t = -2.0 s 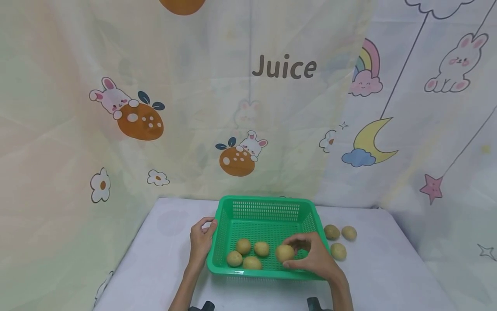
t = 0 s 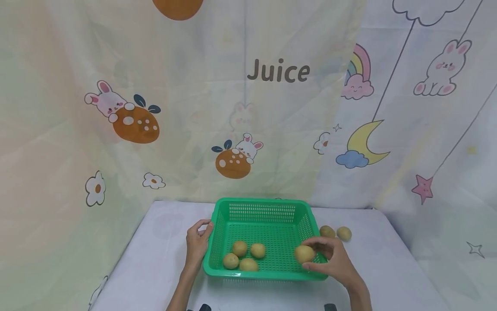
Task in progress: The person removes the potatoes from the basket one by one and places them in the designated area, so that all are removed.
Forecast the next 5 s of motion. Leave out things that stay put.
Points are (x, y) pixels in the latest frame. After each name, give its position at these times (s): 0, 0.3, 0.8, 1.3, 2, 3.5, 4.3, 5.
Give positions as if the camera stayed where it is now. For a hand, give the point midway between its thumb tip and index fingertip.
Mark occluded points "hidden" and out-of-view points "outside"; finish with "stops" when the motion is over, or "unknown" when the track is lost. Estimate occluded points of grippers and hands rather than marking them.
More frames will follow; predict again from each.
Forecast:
yellow potato: (304, 254) (311, 254) (326, 255) (341, 259) (348, 261) (355, 257) (352, 252) (351, 252)
right hand: (306, 256) (313, 256) (329, 257) (343, 259) (351, 262) (359, 258) (356, 254) (354, 254)

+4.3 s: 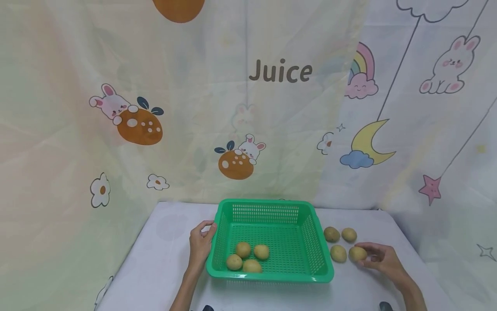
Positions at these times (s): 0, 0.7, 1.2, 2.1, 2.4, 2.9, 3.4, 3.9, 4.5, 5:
right hand: (362, 256) (359, 256) (359, 254) (358, 254) (359, 253) (360, 252) (360, 251) (362, 251) (366, 249) (375, 244)

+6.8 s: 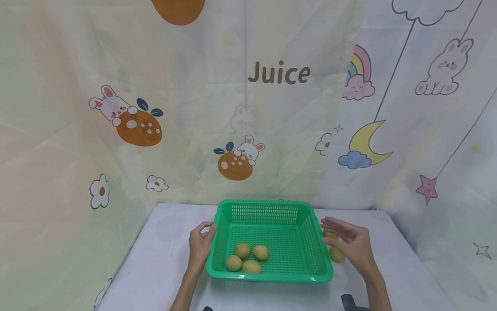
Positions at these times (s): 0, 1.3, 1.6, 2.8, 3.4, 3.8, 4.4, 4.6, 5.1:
right hand: (328, 229) (287, 235) (279, 239) (263, 252) (261, 254) stops

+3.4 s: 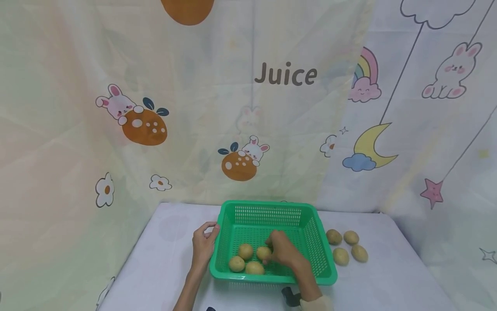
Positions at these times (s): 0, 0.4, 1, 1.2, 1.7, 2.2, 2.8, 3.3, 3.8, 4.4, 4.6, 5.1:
yellow potato: (264, 254) (264, 254) (264, 254) (264, 254) (265, 255) (265, 251) (270, 251) (275, 247) (279, 249) (285, 249) (289, 249) (299, 250)
right hand: (265, 255) (265, 254) (265, 254) (265, 255) (266, 258) (267, 255) (270, 253) (276, 251) (280, 253) (287, 252) (290, 251) (301, 251)

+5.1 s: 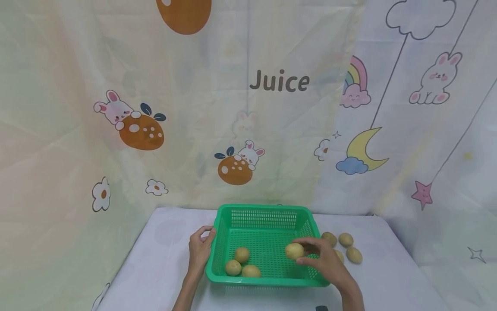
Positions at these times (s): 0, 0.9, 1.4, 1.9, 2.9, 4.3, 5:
yellow potato: (294, 251) (311, 249) (320, 248) (328, 248) (338, 257) (341, 271) (343, 278)
right hand: (296, 253) (314, 250) (324, 249) (331, 249) (342, 258) (345, 272) (346, 280)

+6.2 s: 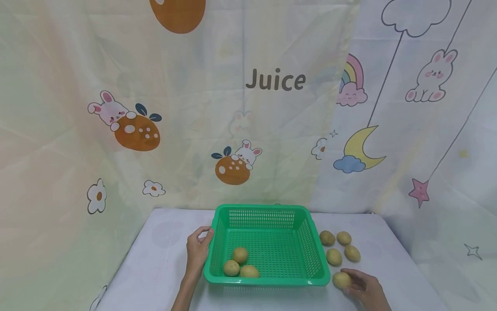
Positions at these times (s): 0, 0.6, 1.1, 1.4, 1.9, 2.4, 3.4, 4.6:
right hand: (343, 284) (344, 281) (344, 281) (345, 280) (353, 265) (343, 255) (316, 248) (292, 249)

